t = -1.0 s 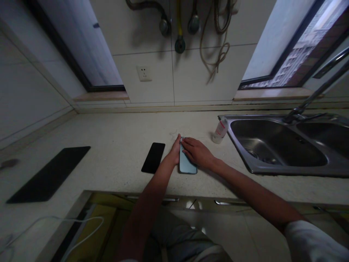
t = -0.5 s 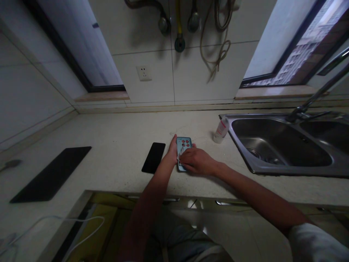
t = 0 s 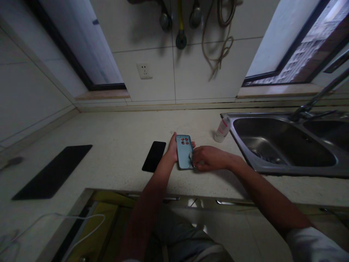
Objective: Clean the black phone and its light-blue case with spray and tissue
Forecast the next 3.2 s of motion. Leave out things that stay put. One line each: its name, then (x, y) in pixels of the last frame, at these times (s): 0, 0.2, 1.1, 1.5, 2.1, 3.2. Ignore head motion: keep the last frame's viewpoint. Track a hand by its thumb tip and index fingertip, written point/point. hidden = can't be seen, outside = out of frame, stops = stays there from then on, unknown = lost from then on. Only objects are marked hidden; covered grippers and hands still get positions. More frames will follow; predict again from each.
light-blue phone case: (185, 151) (185, 151) (188, 158) (187, 153) (184, 151) (180, 152)
white tissue: (191, 156) (191, 157) (183, 154) (179, 153) hidden (194, 143)
left hand: (176, 134)/(189, 139) (177, 134)/(189, 139) (185, 135)/(192, 142) (181, 133)/(191, 138) (177, 132)/(188, 138) (180, 129)/(190, 142)
right hand: (197, 167)/(196, 171) (196, 164)/(196, 168) (185, 147)/(179, 145) (181, 156)/(176, 156) (187, 168)/(184, 172) (197, 132)/(196, 134)

